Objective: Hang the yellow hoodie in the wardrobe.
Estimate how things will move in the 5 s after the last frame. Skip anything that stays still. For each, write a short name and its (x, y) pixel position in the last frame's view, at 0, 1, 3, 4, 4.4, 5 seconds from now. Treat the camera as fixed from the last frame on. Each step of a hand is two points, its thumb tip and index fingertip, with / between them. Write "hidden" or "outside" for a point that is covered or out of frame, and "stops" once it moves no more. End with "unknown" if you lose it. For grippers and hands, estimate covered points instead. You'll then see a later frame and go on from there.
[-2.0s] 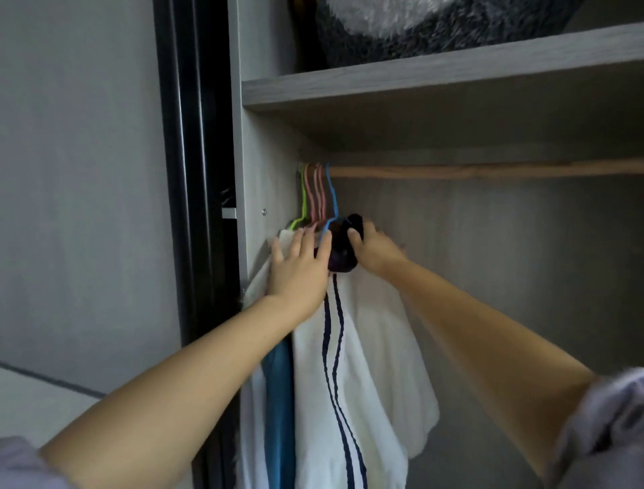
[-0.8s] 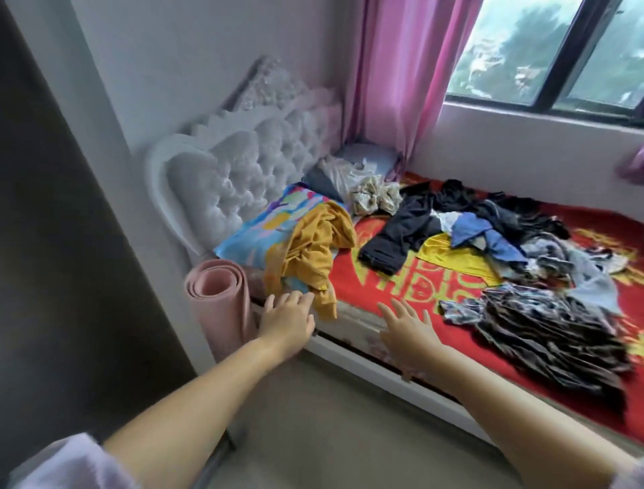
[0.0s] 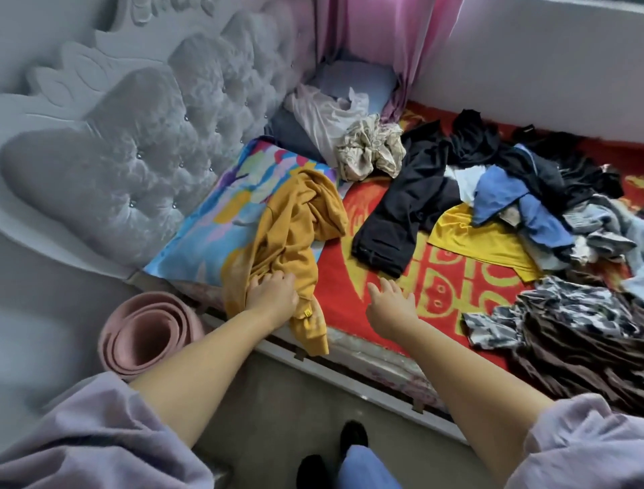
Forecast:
yellow hoodie: (290, 242) (297, 242) (305, 428) hidden hidden hidden
left hand: (294, 286)/(293, 277) (290, 200)/(281, 188) outside unknown
right hand: (376, 302)/(370, 282) (319, 196)/(328, 183) (324, 326)/(316, 348) unknown

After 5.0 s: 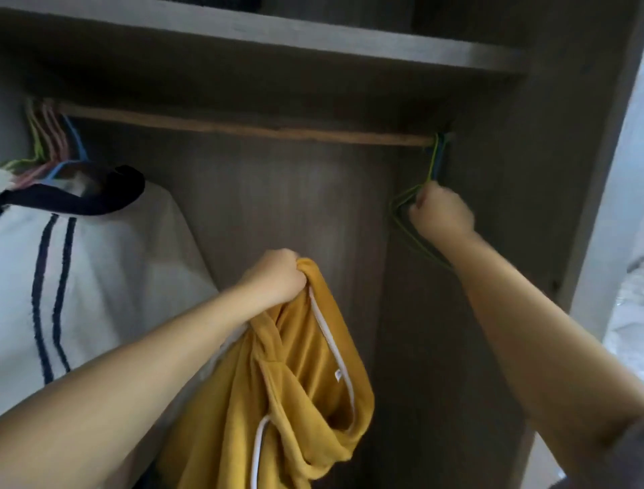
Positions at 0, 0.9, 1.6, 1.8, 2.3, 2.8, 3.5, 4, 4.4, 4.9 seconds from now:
yellow hoodie: (282, 388) (276, 353) (240, 378) (241, 377) (241, 383) (239, 396) (300, 408) (247, 360) (144, 263) (125, 269)
lime green hanger: (425, 217) (427, 203) (332, 225) (306, 256) (222, 319) (255, 321) (294, 311) (256, 250) (134, 137) (83, 148)
left hand: (294, 272)/(300, 283) (265, 261)/(266, 273) (257, 276)/(263, 286) (251, 272)/(257, 278) (238, 274)/(242, 282) (236, 262)/(231, 266) (255, 299)/(264, 294) (257, 286)/(274, 312) (162, 174)/(159, 174) (88, 205)/(88, 186)
right hand: (414, 204)/(421, 200) (430, 175)/(447, 169) (366, 241)/(341, 229) (343, 278)/(319, 271) (242, 357)/(238, 301) (267, 331)/(249, 347) (290, 315)/(280, 322) (254, 256)/(249, 247) (141, 157)/(141, 162) (90, 170)/(107, 185)

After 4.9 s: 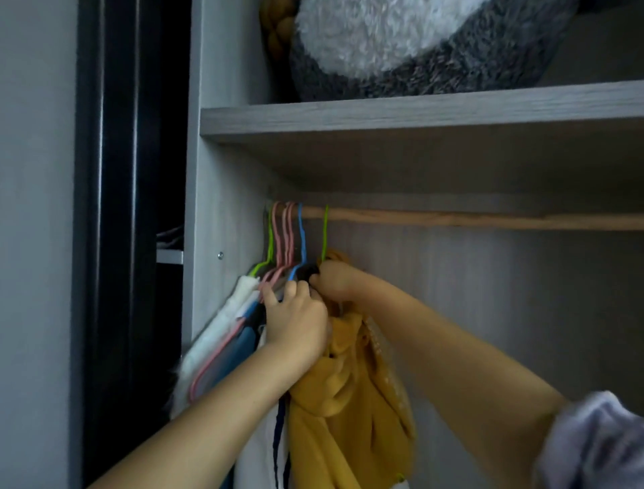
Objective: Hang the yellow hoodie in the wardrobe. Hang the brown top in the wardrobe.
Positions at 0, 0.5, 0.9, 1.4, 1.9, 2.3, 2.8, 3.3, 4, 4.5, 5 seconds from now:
yellow hoodie: (350, 393) (370, 409) stops
lime green hanger: (324, 252) (336, 269) stops
left hand: (319, 312)/(313, 287) (501, 406)/(497, 375) unknown
right hand: (314, 269)/(321, 282) (558, 410)/(551, 374) unknown

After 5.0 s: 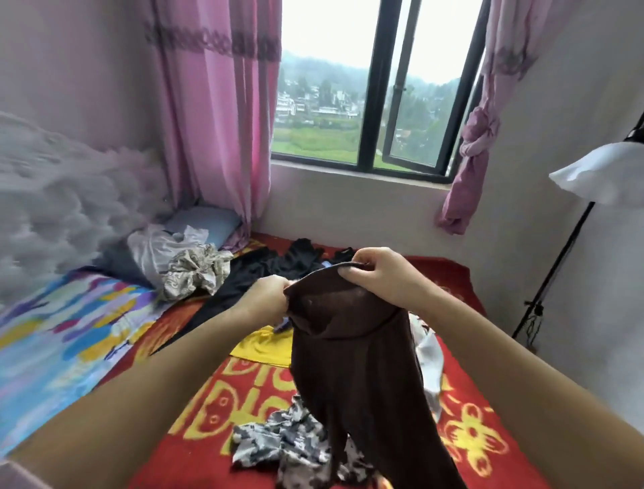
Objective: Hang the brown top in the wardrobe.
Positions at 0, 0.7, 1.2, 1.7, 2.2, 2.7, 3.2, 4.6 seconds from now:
brown top: (362, 373) outside hidden hidden hidden hidden hidden hidden
right hand: (340, 269)/(356, 281) outside unknown

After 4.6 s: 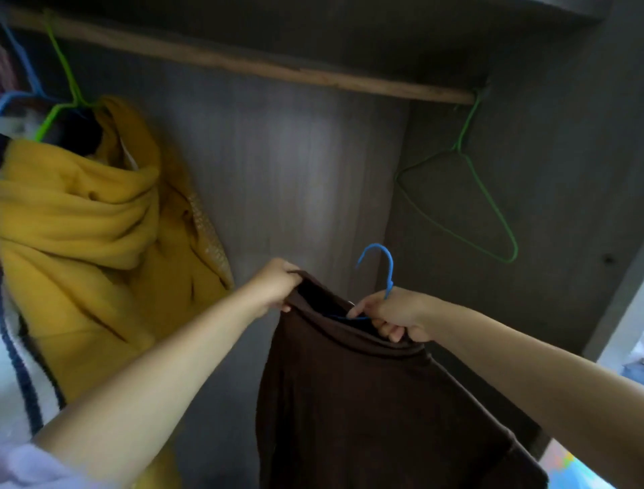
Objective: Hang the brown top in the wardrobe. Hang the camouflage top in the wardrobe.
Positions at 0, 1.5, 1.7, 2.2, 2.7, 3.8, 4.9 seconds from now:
brown top: (367, 408) (159, 263) (158, 272) (134, 265) stops
blue hanger: (382, 308) (18, 48) (40, 65) hidden hidden hidden hidden
left hand: (297, 277)/(309, 281) (37, 149)/(48, 108) (57, 156)/(63, 115) (330, 277)/(338, 253) outside unknown
right hand: (371, 309)/(348, 318) (62, 114)/(75, 125) (69, 116)/(95, 104) (370, 282)/(373, 251) outside unknown

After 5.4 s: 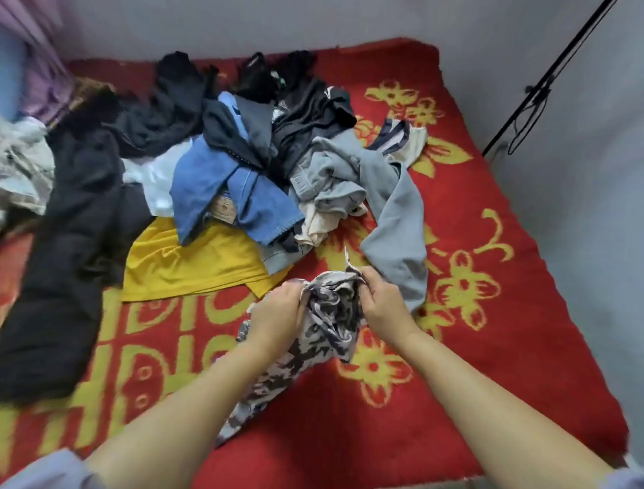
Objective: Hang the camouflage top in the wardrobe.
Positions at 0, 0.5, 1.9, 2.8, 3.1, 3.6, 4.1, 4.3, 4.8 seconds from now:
camouflage top: (312, 328) (152, 372) hidden hidden hidden hidden hidden hidden hidden
left hand: (312, 288)/(305, 294) outside unknown
right hand: (359, 281)/(350, 276) (30, 362)/outside unknown

